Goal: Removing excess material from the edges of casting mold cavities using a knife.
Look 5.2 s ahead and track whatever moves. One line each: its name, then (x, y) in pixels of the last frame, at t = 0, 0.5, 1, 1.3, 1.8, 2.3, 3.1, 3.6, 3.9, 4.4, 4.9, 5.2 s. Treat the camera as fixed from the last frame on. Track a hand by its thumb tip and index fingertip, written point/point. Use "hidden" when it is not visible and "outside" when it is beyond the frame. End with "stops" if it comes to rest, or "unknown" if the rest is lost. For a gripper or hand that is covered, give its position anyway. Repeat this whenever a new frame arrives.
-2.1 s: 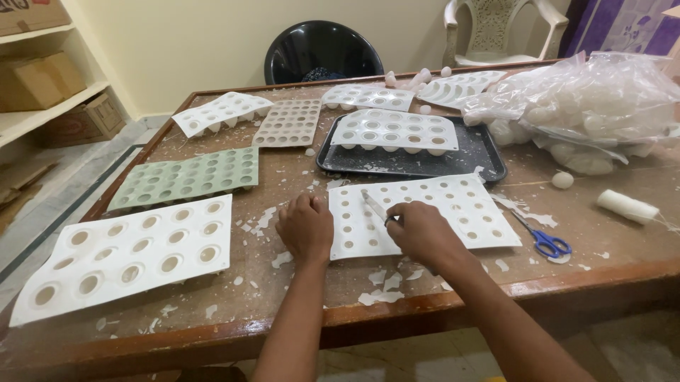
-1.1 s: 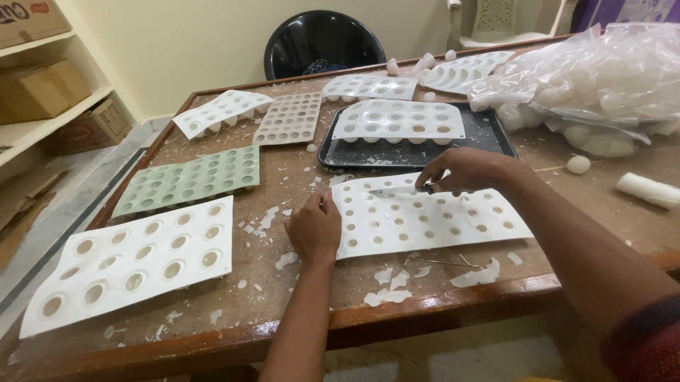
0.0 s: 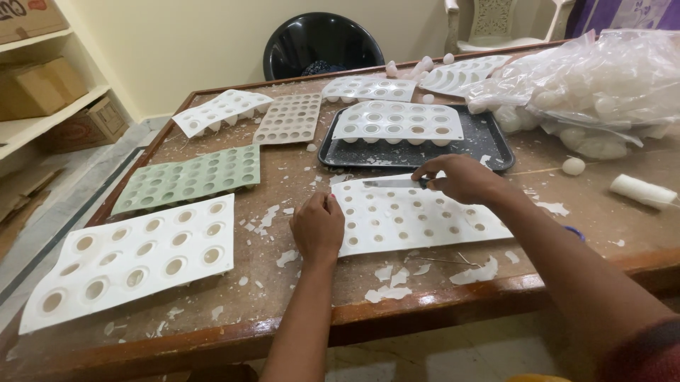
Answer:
knife with blue handle: (421, 183) (426, 187) (495, 223) (476, 256) (533, 224) (564, 214) (521, 218) (560, 213) (555, 215) (567, 198) (535, 179) (519, 175)
left hand: (330, 196)/(331, 202) (328, 195)/(328, 199) (349, 206)/(353, 202) (360, 212)/(358, 210) (391, 221)/(386, 218) (416, 238)/(405, 226) (414, 234)/(405, 226) (407, 229)/(404, 222) (405, 227)/(402, 222) (405, 227)/(402, 222) (407, 228)/(406, 221) (410, 228)/(408, 219)
right hand: (429, 189)/(413, 177) (436, 193)/(422, 182) (506, 233)/(495, 215) (494, 263)/(471, 245) (535, 231)/(528, 219) (567, 220)/(538, 214) (520, 215)/(507, 214) (564, 221)/(554, 204) (551, 227)/(547, 211) (550, 194)/(535, 182) (537, 176)/(520, 177) (522, 173)/(505, 172)

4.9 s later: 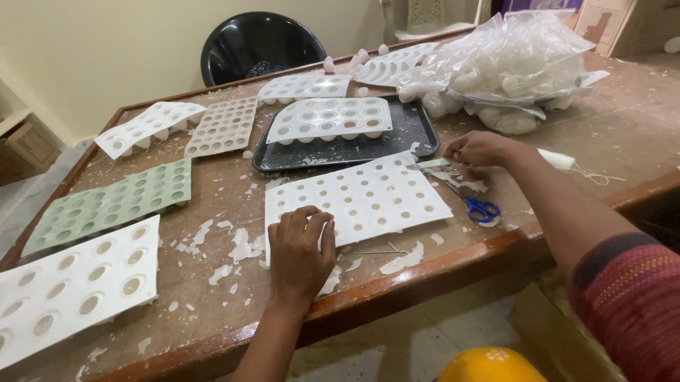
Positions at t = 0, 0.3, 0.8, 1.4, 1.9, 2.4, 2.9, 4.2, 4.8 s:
knife with blue handle: (459, 160) (446, 158) (455, 152) (437, 152) (443, 152) (468, 160) (449, 164) (477, 168) (462, 167)
right hand: (460, 158)/(446, 160) (447, 156)/(434, 157) (453, 148)/(442, 153) (430, 149)/(421, 152) (439, 151)/(432, 152) (460, 160)/(450, 160) (442, 163)/(433, 164) (469, 168)/(459, 168) (453, 167)/(445, 169)

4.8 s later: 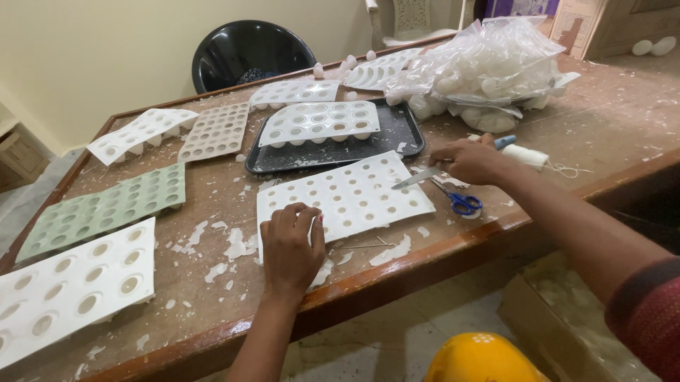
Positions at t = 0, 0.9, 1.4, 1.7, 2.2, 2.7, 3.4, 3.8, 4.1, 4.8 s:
knife with blue handle: (446, 166) (449, 178) (427, 173) (410, 181) (420, 164) (381, 172) (387, 188) (398, 179) (394, 180) (389, 180)
left hand: (319, 219)/(316, 214) (318, 220)/(315, 214) (316, 219)/(314, 214) (316, 219)/(314, 214) (302, 216)/(299, 207) (284, 213)/(280, 206) stops
right hand: (438, 166)/(431, 168) (443, 178)/(437, 179) (416, 175)/(407, 172) (401, 182)/(392, 183) (409, 165)/(401, 163) (372, 172)/(364, 173) (378, 188)/(372, 192) (391, 178)/(382, 180) (384, 179)/(374, 181) (379, 179)/(370, 184)

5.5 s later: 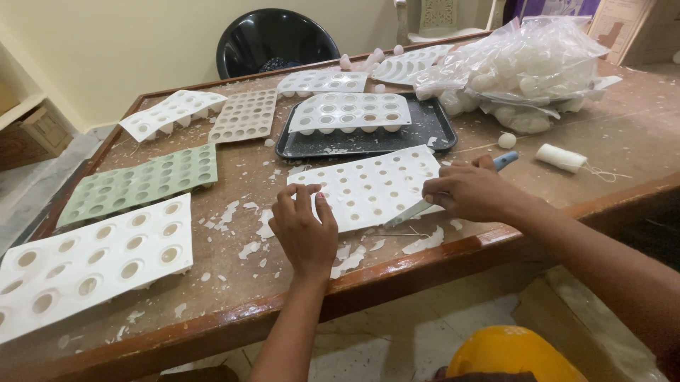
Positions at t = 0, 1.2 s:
knife with blue handle: (442, 196) (367, 195)
left hand: (320, 197)/(316, 188) (271, 201)/(271, 193)
right hand: (429, 200)/(432, 202) (348, 195)/(349, 193)

